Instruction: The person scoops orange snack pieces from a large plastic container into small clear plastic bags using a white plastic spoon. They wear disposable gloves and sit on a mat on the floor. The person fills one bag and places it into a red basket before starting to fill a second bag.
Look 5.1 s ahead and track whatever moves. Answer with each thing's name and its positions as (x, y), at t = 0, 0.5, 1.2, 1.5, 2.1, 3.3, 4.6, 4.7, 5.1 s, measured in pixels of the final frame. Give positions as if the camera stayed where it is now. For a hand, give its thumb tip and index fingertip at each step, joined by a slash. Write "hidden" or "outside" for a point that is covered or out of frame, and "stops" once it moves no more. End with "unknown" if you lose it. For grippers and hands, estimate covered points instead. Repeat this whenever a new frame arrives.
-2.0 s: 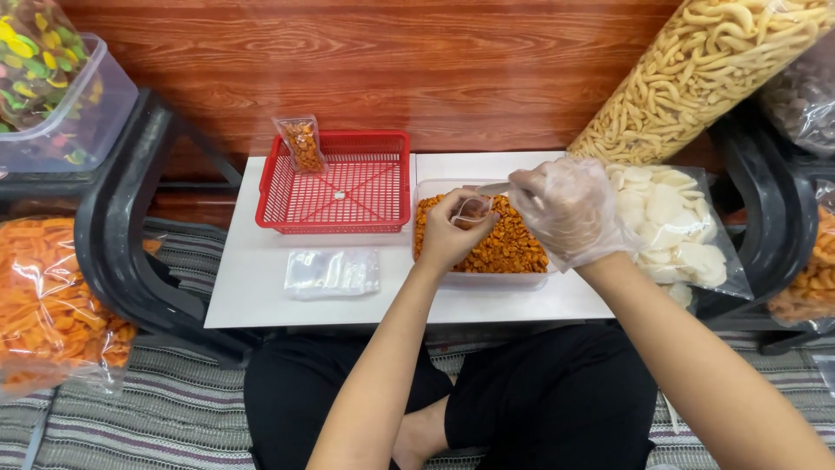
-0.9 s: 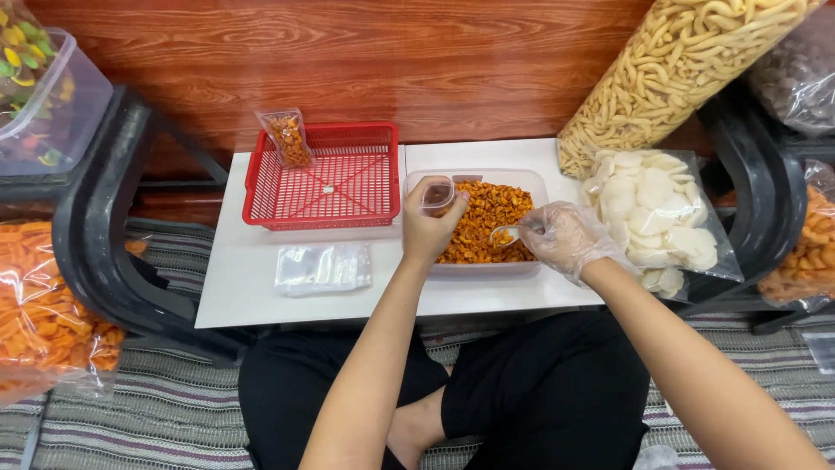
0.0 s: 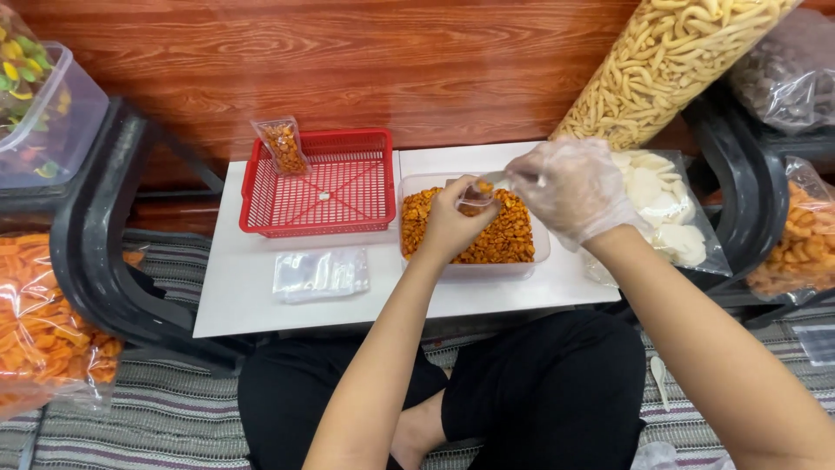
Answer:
white plastic spoon: (501, 178) (502, 235) (501, 235) (515, 183) (520, 203) (482, 185) (500, 242) (494, 235) (494, 235)
small clear plastic bag of orange snacks: (475, 197) (435, 194) (438, 197) (463, 199) (445, 198) (462, 216) (451, 203) (461, 201) (458, 195)
left hand: (501, 203)/(493, 190) (463, 193)/(455, 182) (467, 195)/(457, 185) (490, 202)/(480, 191) (471, 184)/(459, 179) (502, 213)/(499, 192) (483, 189)/(471, 163) (493, 186)/(483, 163) (460, 178)/(461, 170)
right hand: (505, 170)/(508, 170) (509, 234)/(506, 235) (499, 233)/(496, 235) (524, 188)/(519, 180) (523, 196)/(518, 194) (493, 190)/(480, 184) (494, 231)/(488, 207) (454, 206)/(455, 192) (458, 177)/(460, 174)

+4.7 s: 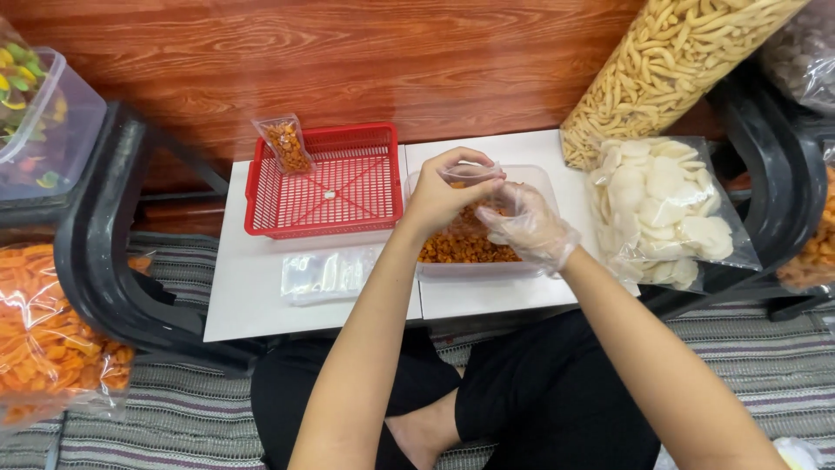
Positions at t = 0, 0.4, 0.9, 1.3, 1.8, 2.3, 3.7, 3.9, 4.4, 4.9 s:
small clear plastic bag of orange snacks: (470, 200) (466, 193) (482, 194) (486, 193) (483, 196) (478, 198) (475, 184) (481, 187) (484, 176) (477, 180)
left hand: (503, 184)/(492, 159) (468, 175)/(470, 166) (474, 181)/(475, 184) (482, 186)/(479, 182) (477, 185)/(479, 181) (479, 187)/(478, 188) (477, 183)/(463, 194) (484, 187)/(471, 193) (485, 190)/(469, 192) (480, 192)/(465, 201)
right hand: (463, 205)/(463, 189) (467, 174)/(468, 171) (488, 174)/(487, 179) (498, 173)/(495, 172) (478, 188)/(482, 188) (483, 190)/(489, 189) (464, 209)/(476, 192) (471, 202)/(484, 188) (478, 202)/(487, 189) (465, 210)/(474, 193)

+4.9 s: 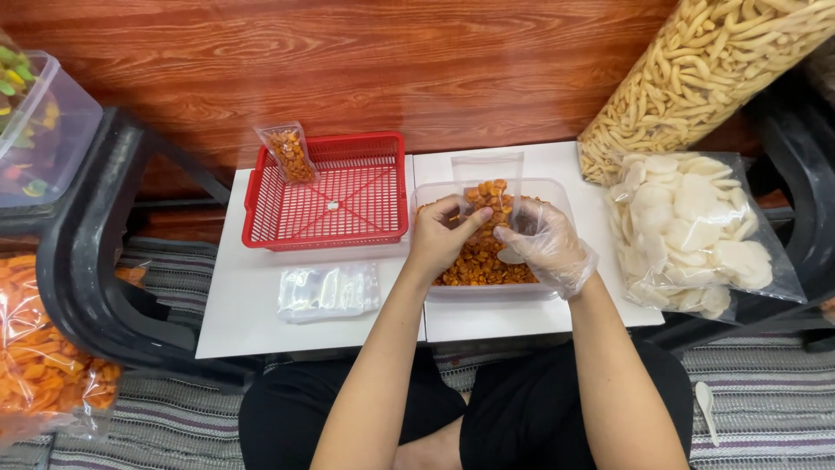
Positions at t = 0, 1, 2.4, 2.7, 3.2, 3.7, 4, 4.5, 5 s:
small clear plastic bag of orange snacks: (488, 200) (494, 215) (491, 215) (490, 217) (487, 217) (497, 203) (487, 194) (494, 200) (503, 202)
left hand: (491, 212)/(474, 222) (475, 193)/(489, 189) (495, 205)/(493, 204) (488, 206)/(490, 206) (490, 205)/(487, 205) (493, 204)/(499, 214) (475, 186)/(482, 182) (478, 195)/(479, 198) (489, 202)/(490, 198)
right hand: (474, 232)/(484, 213) (513, 194)/(512, 191) (500, 205)/(504, 202) (496, 205)/(496, 206) (493, 206)/(495, 207) (521, 193)/(512, 192) (499, 207)/(508, 192) (505, 206)/(507, 201) (522, 189)/(528, 180)

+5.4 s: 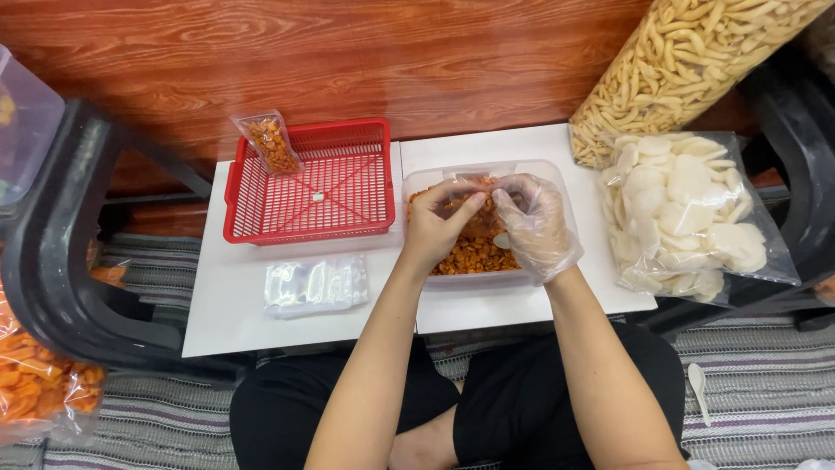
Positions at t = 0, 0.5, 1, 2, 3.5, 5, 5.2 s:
left hand: (484, 194)/(481, 185) (483, 196)/(482, 194) (499, 219)/(494, 199) (490, 173)/(497, 174) (480, 215)/(486, 195) (475, 206)/(473, 186) (479, 211)/(480, 188)
right hand: (492, 189)/(492, 187) (476, 203)/(479, 193) (506, 185)/(521, 154) (506, 184)/(518, 158) (498, 189)/(497, 187) (505, 217)/(470, 188) (513, 238)/(474, 194)

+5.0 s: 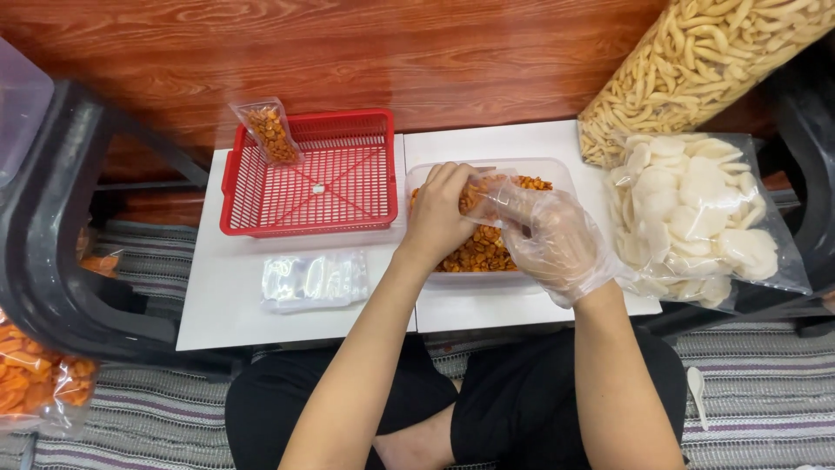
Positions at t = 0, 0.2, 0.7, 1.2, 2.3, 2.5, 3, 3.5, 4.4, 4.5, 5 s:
white plastic spoon: hidden hidden hidden (531, 241) (523, 208) (528, 226) (521, 178) (500, 193) (497, 214) (496, 205) (508, 208)
small clear plastic bag of orange snacks: (484, 198) (489, 199) (489, 210) (453, 186) (455, 183) (456, 191) (466, 204) (475, 219) (476, 225) stops
left hand: (481, 204)/(480, 184) (485, 210)/(487, 187) (483, 230)/(493, 197) (484, 186)/(465, 192) (424, 165)/(468, 178) (447, 182)/(467, 198) (455, 203)/(483, 193) (479, 193)/(496, 203) (488, 239)/(496, 204) (497, 233)/(499, 199) (513, 245)/(508, 207)
right hand: (513, 219)/(478, 187) (521, 240)/(482, 193) (491, 229)/(477, 232) (534, 252)/(534, 246) (532, 227)/(525, 215) (529, 227)/(524, 219) (527, 185)/(526, 170) (505, 194)/(497, 184) (494, 220)/(488, 200) (505, 202)/(497, 191) (523, 205)/(510, 190)

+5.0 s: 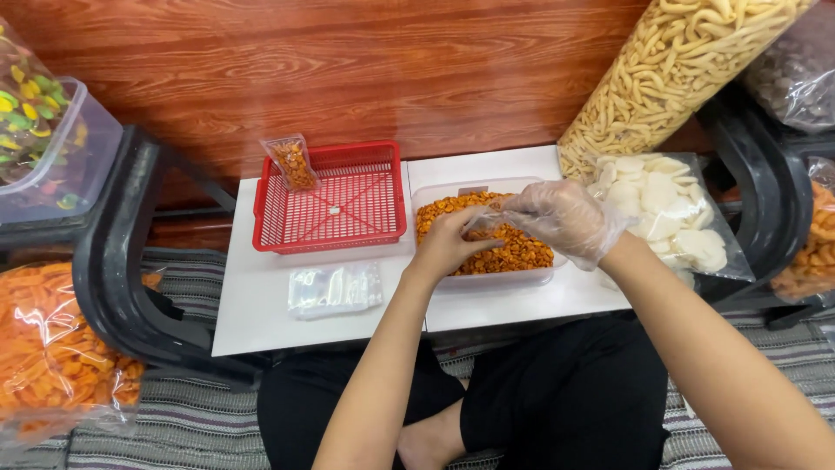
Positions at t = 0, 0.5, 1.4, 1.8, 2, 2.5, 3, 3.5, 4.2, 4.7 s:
white plastic spoon: (501, 214) (521, 206) (497, 230) (529, 212) (506, 231) (490, 226) (502, 218) (530, 232) (534, 190) (493, 203)
small clear plastic bag of orange snacks: (480, 227) (482, 230) (479, 237) (479, 230) (483, 236) (474, 236) (474, 231) (468, 206) (475, 209) (471, 220)
left hand: (506, 246)/(501, 215) (505, 242)/(493, 228) (504, 246)/(492, 238) (505, 238)/(492, 219) (508, 242)/(499, 229) (500, 243)/(496, 235) (502, 243)/(488, 232) (452, 210)/(481, 184) (468, 217)/(480, 200) (493, 226)/(483, 214)
right hand: (512, 212)/(502, 200) (530, 202)/(524, 196) (505, 223)/(503, 233) (540, 214)/(540, 208) (509, 240)/(508, 239) (503, 205)/(513, 227) (513, 213)/(521, 216) (546, 227)/(535, 221) (544, 186)/(526, 193) (495, 201)/(491, 222)

